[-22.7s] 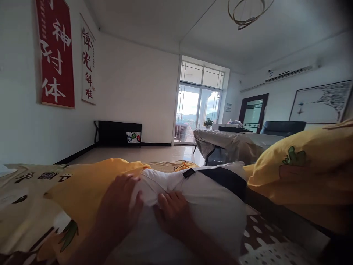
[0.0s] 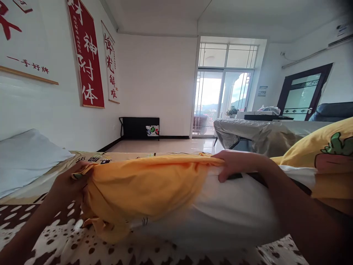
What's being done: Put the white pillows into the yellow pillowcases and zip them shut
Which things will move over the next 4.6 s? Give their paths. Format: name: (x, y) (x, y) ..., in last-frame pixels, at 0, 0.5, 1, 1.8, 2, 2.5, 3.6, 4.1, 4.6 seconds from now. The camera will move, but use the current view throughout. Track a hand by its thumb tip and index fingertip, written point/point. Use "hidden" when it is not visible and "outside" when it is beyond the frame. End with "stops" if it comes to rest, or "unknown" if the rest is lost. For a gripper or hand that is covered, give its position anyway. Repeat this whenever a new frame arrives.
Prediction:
white pillow with black patch: (212, 206) (202, 200) (185, 209) (183, 177) (181, 170) (190, 181) (179, 210) (175, 214) (179, 218)
yellow carrot-print pillowcase: (141, 191) (133, 176) (120, 186) (127, 187) (129, 187) (134, 187) (103, 216) (88, 211) (94, 215)
left hand: (96, 172)/(95, 169) (76, 158)/(76, 158) (110, 144)/(107, 135) unknown
right hand: (218, 179)/(212, 171) (212, 154)/(211, 154) (184, 160)/(187, 152) (171, 177)/(161, 176) (165, 173)/(159, 173) (171, 191)/(172, 192) (166, 175)/(170, 172) (159, 191)/(159, 184) (162, 186)/(161, 187)

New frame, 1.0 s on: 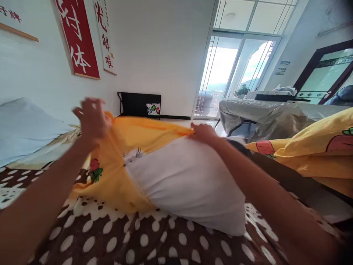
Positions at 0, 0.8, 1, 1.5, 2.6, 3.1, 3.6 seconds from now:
white pillow with black patch: (188, 180) (186, 153) (185, 146) (192, 157) (180, 181) (177, 185) (180, 188)
yellow carrot-print pillowcase: (121, 158) (129, 160) (131, 160) (136, 160) (107, 184) (92, 179) (98, 182)
right hand: (189, 136)/(191, 129) (173, 152)/(163, 151) (167, 148)/(161, 149) (173, 165)/(173, 166) (168, 151)/(172, 149) (162, 164)/(161, 158) (164, 160)/(163, 161)

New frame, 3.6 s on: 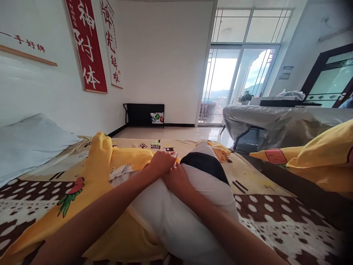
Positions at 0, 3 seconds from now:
white pillow with black patch: (182, 202) (217, 182)
yellow carrot-print pillowcase: (99, 195) (139, 174)
right hand: (166, 172)/(165, 173) (151, 128)/(165, 135)

